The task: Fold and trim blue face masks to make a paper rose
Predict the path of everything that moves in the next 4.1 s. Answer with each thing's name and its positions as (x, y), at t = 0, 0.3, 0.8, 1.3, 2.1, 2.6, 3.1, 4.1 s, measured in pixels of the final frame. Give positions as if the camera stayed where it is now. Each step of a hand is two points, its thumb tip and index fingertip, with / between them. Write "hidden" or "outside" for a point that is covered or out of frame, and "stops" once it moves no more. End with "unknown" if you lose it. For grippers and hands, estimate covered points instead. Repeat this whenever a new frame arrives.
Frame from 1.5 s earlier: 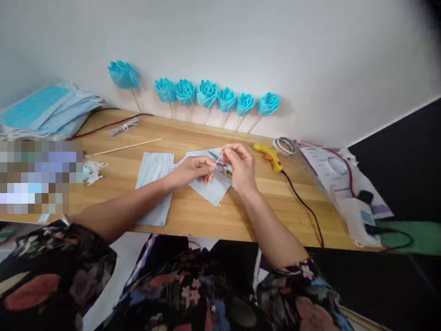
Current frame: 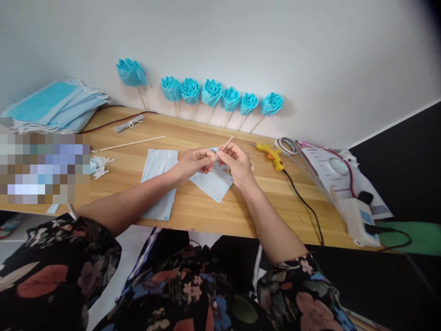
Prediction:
thin white nose wire strip: (223, 149) (224, 150) (236, 142) (239, 143) (239, 143) (239, 144) (238, 143) (235, 144)
left hand: (220, 158)/(213, 164) (221, 156)/(216, 165) (214, 157)/(211, 162) (124, 131)/(116, 135) unknown
right hand: (217, 152)/(219, 150) (217, 152)/(219, 152) (230, 142)/(232, 143) (228, 142)/(227, 143) stops

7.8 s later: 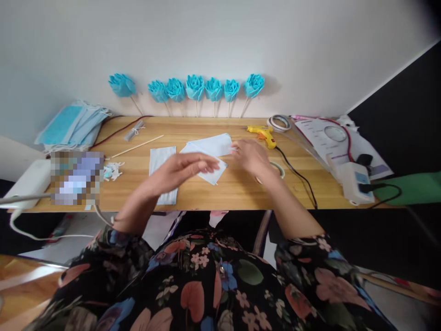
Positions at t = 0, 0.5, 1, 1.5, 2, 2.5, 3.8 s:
pale blue trimmed face mask: (209, 172) (201, 164) (210, 135) (208, 137) (207, 137) (207, 139) (187, 122)
pale blue trimmed face mask: (209, 145) (209, 145) (209, 145) (209, 145) hidden hidden (231, 117)
left hand: (205, 164)/(215, 165) (203, 136)/(202, 141) (194, 118)/(202, 122) (204, 134)/(204, 130) (202, 132)/(202, 131) (200, 130)/(200, 131) (181, 116)/(183, 114)
right hand: (234, 150)/(232, 149) (205, 155)/(207, 155) (218, 128)/(219, 125) (217, 130)/(219, 138) (220, 127)/(223, 142) (217, 130)/(219, 141) (236, 126)/(237, 124)

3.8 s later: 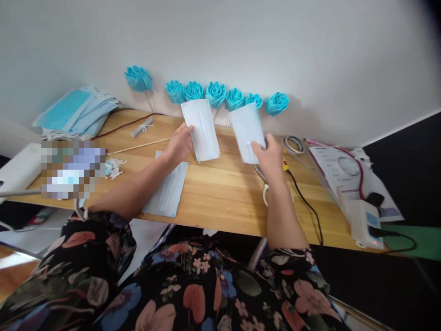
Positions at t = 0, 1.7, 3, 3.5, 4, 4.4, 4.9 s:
pale blue trimmed face mask: (201, 130) (232, 153) (234, 145) (231, 148) (235, 160) (219, 165) (227, 160)
pale blue trimmed face mask: (167, 188) (167, 188) (167, 188) (166, 187) (171, 182) (231, 192) hidden
right hand: (251, 142)/(252, 140) (229, 156)/(228, 154) (237, 151)/(237, 155) (237, 151)/(238, 156) (236, 161)/(231, 161) (228, 162)/(228, 166) (231, 157)/(230, 159)

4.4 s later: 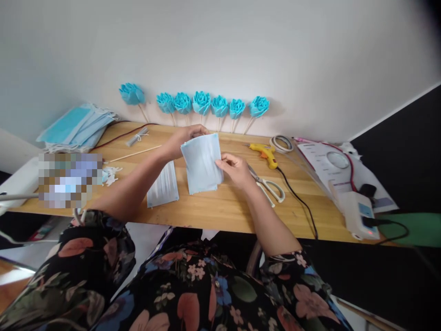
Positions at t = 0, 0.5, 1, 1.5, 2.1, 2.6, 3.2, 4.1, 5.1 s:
pale blue trimmed face mask: (203, 163) (208, 157) (215, 159) (207, 164) (218, 151) (219, 144) (219, 148) (218, 146) (216, 146)
pale blue trimmed face mask: (163, 185) (163, 185) (162, 181) (190, 180) hidden hidden hidden hidden hidden
left hand: (210, 146)/(208, 140) (211, 138)/(214, 123) (163, 161)/(161, 156) (204, 146)/(200, 143) (214, 126)/(217, 118) (216, 148)/(216, 146) (214, 155)/(215, 152) (212, 154)/(211, 146) (213, 152)/(212, 150)
right hand: (216, 162)/(217, 166) (219, 157)/(218, 160) (222, 157)/(221, 156) (219, 160)/(217, 160) (229, 150)/(227, 150) (229, 150)/(236, 133) (222, 154)/(222, 146) (223, 156)/(221, 145) (221, 156)/(220, 151)

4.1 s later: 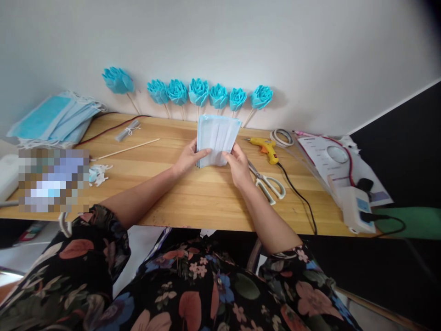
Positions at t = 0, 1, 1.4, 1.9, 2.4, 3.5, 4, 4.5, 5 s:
pale blue trimmed face mask: (217, 141) (215, 140) (216, 146) (224, 139) (226, 132) (208, 154) (206, 147) (196, 151) (197, 155)
left hand: (211, 149)/(209, 140) (212, 148)/(211, 145) (211, 149)/(209, 146) (211, 147)/(208, 144) (189, 125)/(195, 125) (196, 148)/(200, 148) (192, 146)/(197, 144) (194, 147)/(190, 134) (194, 151)/(193, 141)
right hand: (222, 152)/(221, 140) (220, 152)/(220, 146) (216, 154)/(217, 149) (221, 151)/(222, 155) (221, 145)/(225, 156) (207, 157)/(208, 160) (206, 156)/(208, 156) (201, 153)/(205, 159) unknown

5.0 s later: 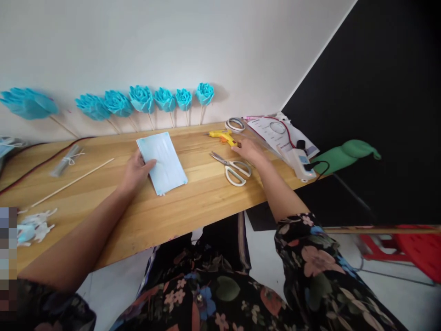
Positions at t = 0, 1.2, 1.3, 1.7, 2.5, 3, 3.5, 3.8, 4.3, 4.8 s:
pale blue trimmed face mask: (162, 163) (160, 163) (160, 164) (167, 157) (176, 143) (172, 139) (172, 142) (172, 143) (170, 148) (174, 151)
left hand: (158, 160)/(154, 150) (157, 160)/(154, 152) (158, 160)/(154, 152) (163, 153)/(161, 143) (166, 154)/(168, 151) (167, 154)/(168, 153) (168, 155)/(166, 157) (169, 155)/(164, 162) (162, 151)/(163, 150) (162, 150)/(163, 153)

